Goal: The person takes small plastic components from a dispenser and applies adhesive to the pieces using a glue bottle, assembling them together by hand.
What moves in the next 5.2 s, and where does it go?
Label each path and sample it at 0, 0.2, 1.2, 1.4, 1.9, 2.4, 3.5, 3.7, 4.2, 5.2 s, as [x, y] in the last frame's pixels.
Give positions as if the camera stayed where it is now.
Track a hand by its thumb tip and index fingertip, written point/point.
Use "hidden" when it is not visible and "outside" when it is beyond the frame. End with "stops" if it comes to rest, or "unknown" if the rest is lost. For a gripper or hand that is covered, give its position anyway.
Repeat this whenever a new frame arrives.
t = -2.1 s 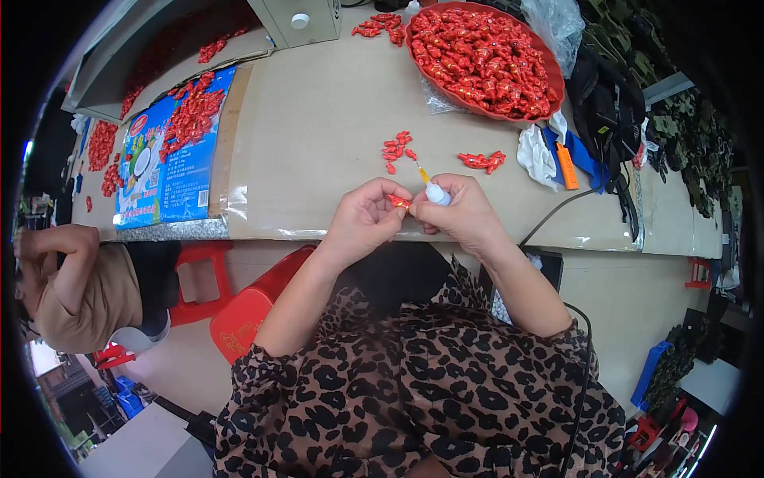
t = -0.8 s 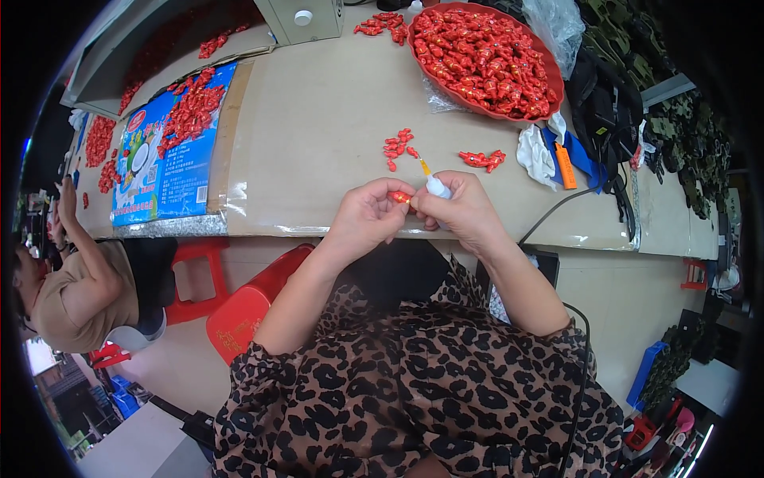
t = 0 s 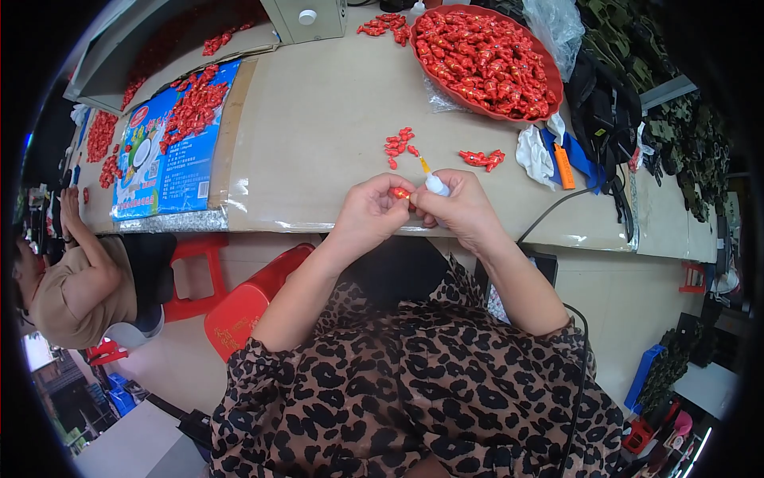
white glue bottle with yellow nozzle: [436, 184] [436, 183] [440, 179] [441, 179] [445, 179] [451, 185] [485, 207] [493, 194] [474, 194] [477, 188]
red and gold plastic toy figure: [402, 194] [402, 193] [404, 189] [404, 190] [407, 187] [410, 190] [458, 149] [477, 148] [466, 145] [466, 145]
left hand: [411, 203]/[418, 193] [409, 201]/[417, 192] [410, 193]/[420, 188] [410, 196]/[420, 193] [407, 189]/[417, 188] [402, 182]/[421, 189] [459, 159]/[468, 145] [465, 150]/[477, 137] [258, 43]/[261, 35] [287, 30]/[290, 25]

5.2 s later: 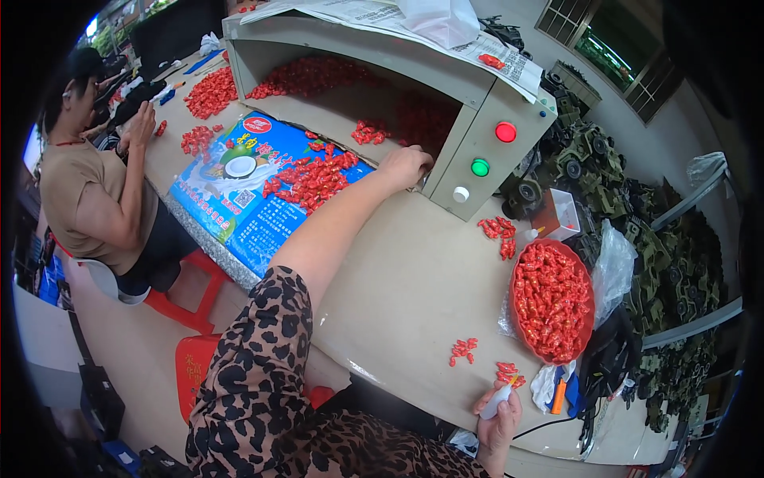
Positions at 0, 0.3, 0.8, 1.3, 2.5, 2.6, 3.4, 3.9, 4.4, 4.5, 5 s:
red and gold plastic toy figure: hidden [401, 163] [431, 326] [458, 373] [445, 374] [445, 374] hidden hidden hidden hidden [445, 373]
left hand: [425, 171]/[429, 167] [397, 153]/[406, 161] [434, 309]/[445, 310] [456, 390]/[462, 361] [448, 384]/[441, 372] [448, 384]/[441, 372] unknown
right hand: [507, 404]/[499, 386] [508, 409]/[509, 388] [503, 396]/[505, 378] [510, 396]/[509, 381] [493, 403]/[500, 391] stops

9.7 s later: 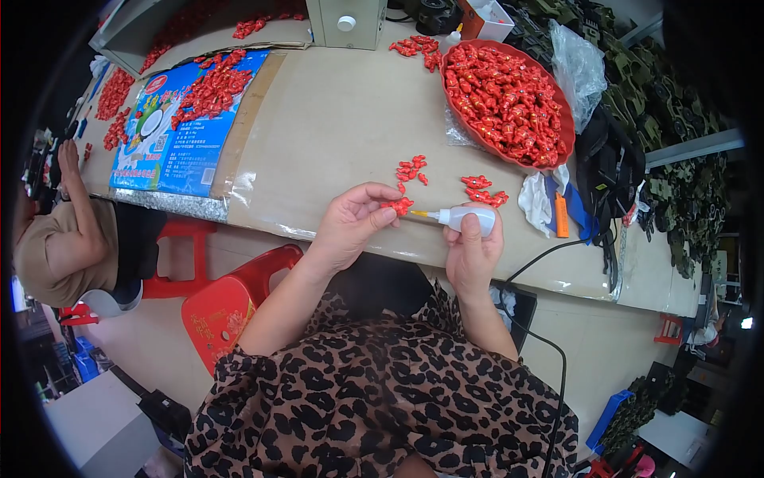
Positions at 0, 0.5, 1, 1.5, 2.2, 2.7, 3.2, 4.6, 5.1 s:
white glue bottle with yellow nozzle: [466, 219] [467, 219] [464, 222] [460, 225] [459, 190] [441, 182] [475, 208] [470, 247] [471, 249]
red and gold plastic toy figure: [399, 207] [395, 205] [395, 206] [395, 207] [386, 198] [388, 198] [402, 209] [423, 238] [424, 238]
small red plastic limb piece: [423, 178] [423, 178] [423, 178] [423, 178] [423, 178] [424, 178] [438, 202] [431, 243] [431, 245]

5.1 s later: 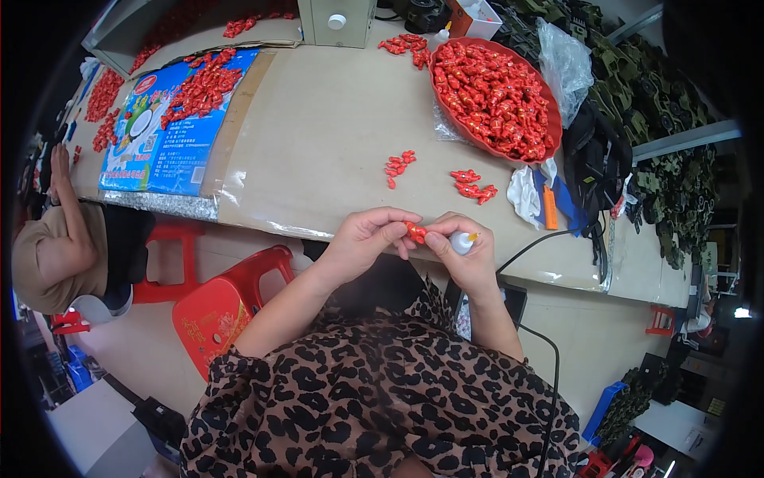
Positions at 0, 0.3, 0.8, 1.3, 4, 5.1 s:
white glue bottle with yellow nozzle: [462, 241] [462, 237] [455, 243] [452, 241] [451, 241] [449, 253]
left hand: [404, 226]/[418, 222] [405, 226]/[421, 219] [408, 233]/[422, 219] [408, 234]/[422, 221] [407, 232]/[420, 219] [404, 242]/[422, 229]

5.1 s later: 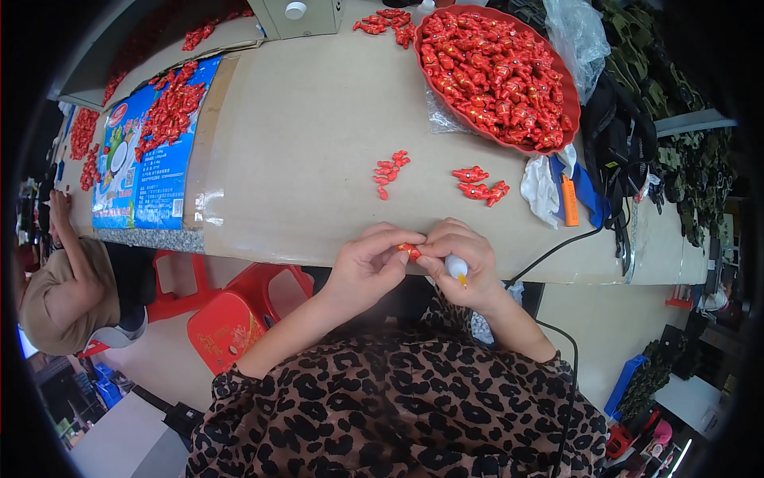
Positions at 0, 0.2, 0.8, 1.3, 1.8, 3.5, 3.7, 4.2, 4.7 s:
white glue bottle with yellow nozzle: [456, 266] [456, 264] [453, 268] [452, 272] [453, 271] [459, 244] [459, 242] [457, 241] [459, 235]
red and gold plastic toy figure: [408, 250] [408, 248] [408, 248] [408, 253] [409, 252] [408, 235] [409, 233] stops
small red plastic limb piece: [415, 256] [414, 254] [413, 253] [412, 258] [413, 255] [416, 243] [416, 241] stops
left hand: [405, 257]/[424, 241] [403, 254]/[422, 239] [406, 249]/[424, 238] [405, 253]/[423, 242] [402, 252]/[422, 240] [410, 241]/[427, 224] [413, 239]/[428, 221] [413, 239]/[428, 222] [418, 237]/[430, 215]
right hand: [422, 262]/[431, 258] [423, 259]/[431, 254] [422, 260]/[428, 256] [424, 261]/[427, 258] [423, 260]/[427, 257] [424, 241]/[428, 241] [424, 242]/[426, 240] [423, 238]/[426, 240] [424, 235]/[427, 236]

